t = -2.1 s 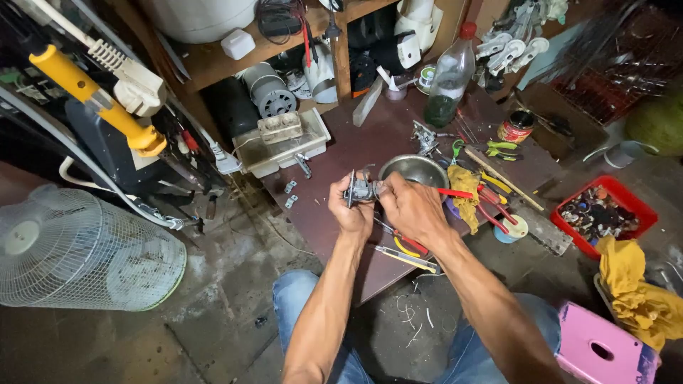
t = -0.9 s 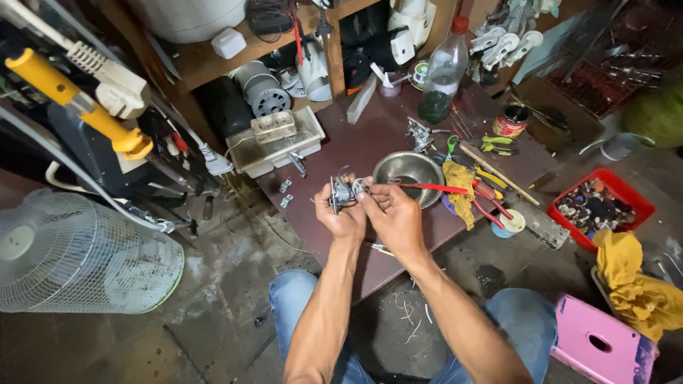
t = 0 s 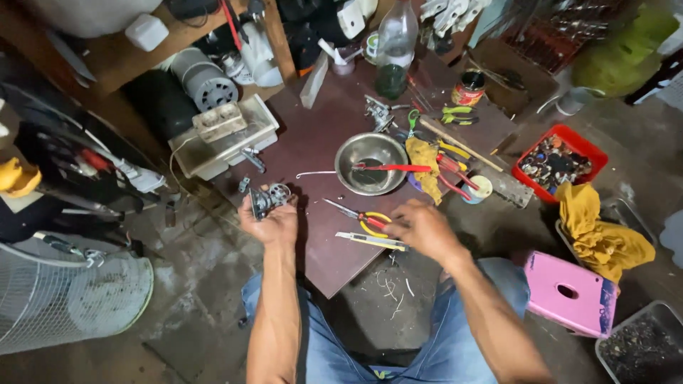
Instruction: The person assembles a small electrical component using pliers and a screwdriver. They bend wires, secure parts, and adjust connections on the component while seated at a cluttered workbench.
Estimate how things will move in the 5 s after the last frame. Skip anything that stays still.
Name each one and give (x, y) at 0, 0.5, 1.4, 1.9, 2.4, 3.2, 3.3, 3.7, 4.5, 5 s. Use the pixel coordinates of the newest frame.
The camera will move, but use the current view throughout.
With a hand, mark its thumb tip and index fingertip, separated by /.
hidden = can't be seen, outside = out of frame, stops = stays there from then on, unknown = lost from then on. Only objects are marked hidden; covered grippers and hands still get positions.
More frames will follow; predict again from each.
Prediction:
grey metal valve and igniter assembly: (268, 198) (263, 203) (274, 203) (310, 199) (313, 200) (313, 201) (312, 199) (311, 200) (304, 204) (300, 211)
large red-handled pliers: (454, 177) (454, 177) (471, 153) (366, 214) (346, 217) (345, 217) (344, 215) (344, 217) (343, 217) (336, 213)
left hand: (247, 197)/(256, 194) (245, 204)/(256, 199) (255, 199)/(266, 196) (287, 187)/(306, 185) (291, 186)/(311, 188) (291, 185)/(311, 187) (292, 185)/(310, 186) (291, 186)/(309, 187) (292, 197)/(304, 190) (292, 208)/(300, 200)
right hand: (387, 229)/(391, 219) (434, 206)/(439, 189) (493, 184)/(498, 187) (370, 229)/(365, 226) (352, 229)/(353, 201) (351, 229)/(353, 200) (351, 229)/(350, 200) (350, 229)/(352, 201) (339, 233)/(345, 230) (341, 237)/(342, 233)

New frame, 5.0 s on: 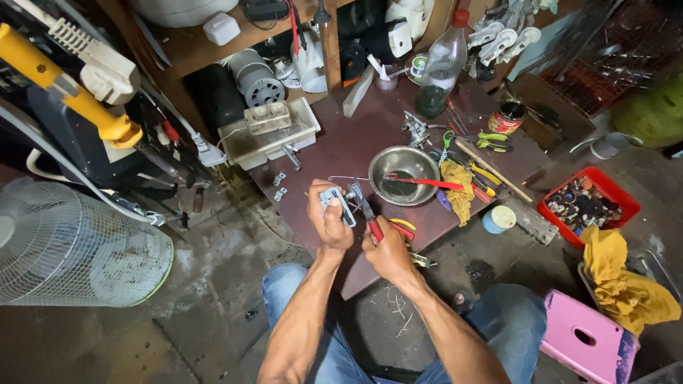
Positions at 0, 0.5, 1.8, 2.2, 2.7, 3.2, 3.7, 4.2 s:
grey metal valve and igniter assembly: (338, 204) (334, 198) (279, 186) (270, 198) (278, 199) (323, 205) stops
large red-handled pliers: (368, 213) (366, 212) (456, 195) (458, 201) stops
left hand: (333, 200)/(340, 194) (329, 193)/(335, 187) (274, 194)/(268, 182) (266, 205)/(259, 202) (287, 203)/(266, 197) (330, 215)/(316, 194) stops
right hand: (367, 238)/(369, 234) (365, 231)/(364, 227) (455, 201)/(466, 187) (386, 208)/(376, 208) (304, 203)/(308, 194) (335, 185)/(332, 177) (330, 194)/(327, 189) (333, 195)/(329, 190)

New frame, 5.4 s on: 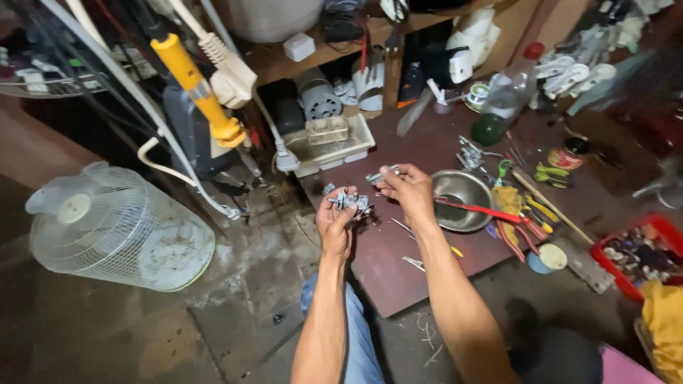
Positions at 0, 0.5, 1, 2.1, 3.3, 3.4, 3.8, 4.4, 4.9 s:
grey metal valve and igniter assembly: (351, 203) (392, 195) (392, 197) (401, 193) (401, 206) (397, 207) (335, 197) (324, 202) (328, 205)
red-handled screwdriver: (403, 227) (403, 227) (403, 227) (403, 227) (403, 227) (403, 227) (403, 227) (398, 220) (369, 202)
small metal tube fitting: (382, 176) (428, 190) (420, 194) (425, 203) (425, 218) (422, 217) hidden hidden hidden
left hand: (355, 207)/(344, 190) (393, 191)/(390, 176) (402, 199)/(394, 179) (414, 198)/(405, 177) (415, 212)/(408, 189) (410, 211)/(403, 191) (324, 191)/(324, 183) (311, 194)/(313, 187) (316, 195)/(318, 184)
right hand: (382, 169)/(387, 168) (435, 187)/(441, 180) (414, 195)/(413, 189) (425, 207)/(431, 201) (425, 222)/(427, 217) (421, 222)/(423, 218) (423, 260)/(424, 255) (410, 240)/(406, 231) (367, 205)/(368, 202)

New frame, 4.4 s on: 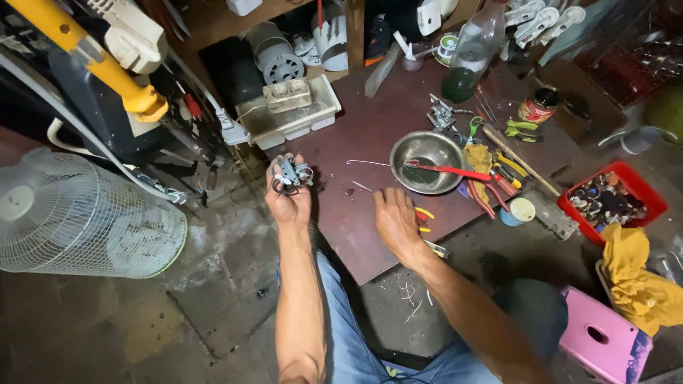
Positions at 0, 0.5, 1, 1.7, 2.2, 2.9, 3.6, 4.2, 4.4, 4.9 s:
grey metal valve and igniter assembly: (290, 175) (296, 177) (367, 193) (397, 186) (408, 192) (403, 194) (382, 191) (368, 192) (371, 191) (375, 187)
red-handled screwdriver: (366, 189) (337, 171) (401, 153) (450, 163) (446, 165) (454, 165) (483, 164) (511, 132) (504, 117) (473, 115)
left hand: (276, 167)/(277, 159) (282, 168)/(283, 156) (364, 182)/(369, 158) (398, 174)/(404, 142) (415, 186)/(413, 147) (413, 191)/(412, 148) (390, 186)/(389, 149) (373, 187)/(372, 153) (376, 185)/(375, 152) (382, 182)/(381, 146)
right hand: (383, 207)/(378, 199) (339, 174)/(340, 171) (375, 161)/(378, 155) (437, 169)/(432, 160) (432, 172)/(427, 162) (441, 178)/(423, 153) (477, 173)/(459, 150) (498, 149)/(488, 125) (500, 126)/(493, 110) (470, 129)/(455, 109)

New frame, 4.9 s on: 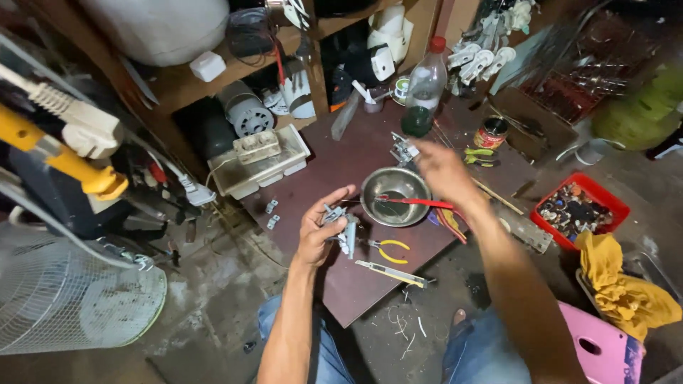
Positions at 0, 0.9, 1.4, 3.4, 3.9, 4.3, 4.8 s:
grey metal valve and igniter assembly: (341, 227) (289, 218) (298, 219) (314, 225) (320, 223) (323, 221) (325, 228)
red-handled screwdriver: (422, 153) (336, 216) (364, 221) stops
left hand: (347, 221)/(343, 187) (282, 208)/(274, 180) (292, 207)/(286, 182) (311, 216)/(306, 182) (315, 214)/(313, 182) (317, 213)/(315, 182) (323, 220)/(321, 186)
right hand: (421, 165)/(406, 148) (342, 228)/(337, 217) (462, 113)/(455, 108) unknown

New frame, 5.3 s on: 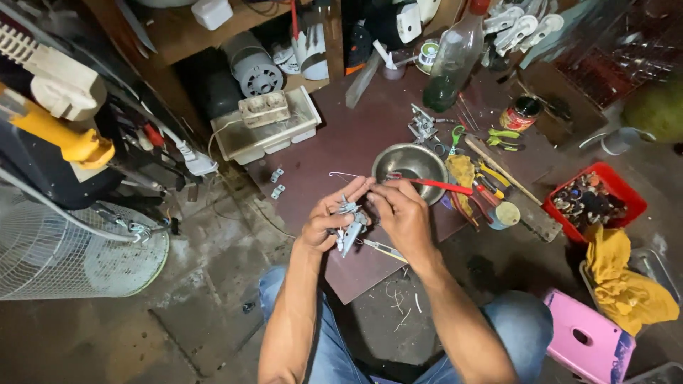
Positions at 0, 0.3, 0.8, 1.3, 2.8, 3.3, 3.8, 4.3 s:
grey metal valve and igniter assembly: (350, 223) (354, 224) (318, 211) (311, 211) (356, 222) (357, 218) (355, 215) (341, 212)
red-handled screwdriver: (376, 199) (376, 199) (376, 199) (357, 187) (381, 194) (379, 192) (387, 184) (387, 218)
left hand: (351, 220)/(361, 178) (356, 224)/(365, 183) (313, 202)/(316, 161) (307, 200)/(309, 161) (368, 226)/(366, 172) (371, 221)/(370, 162) (369, 218)/(367, 161) (350, 219)/(351, 160)
right hand: (369, 194)/(368, 185) (369, 189)/(371, 184) (394, 244)/(392, 239) (359, 202)/(364, 192) (396, 218)/(385, 201) (388, 211)/(381, 190) (403, 208)/(399, 185) (413, 234)/(399, 224)

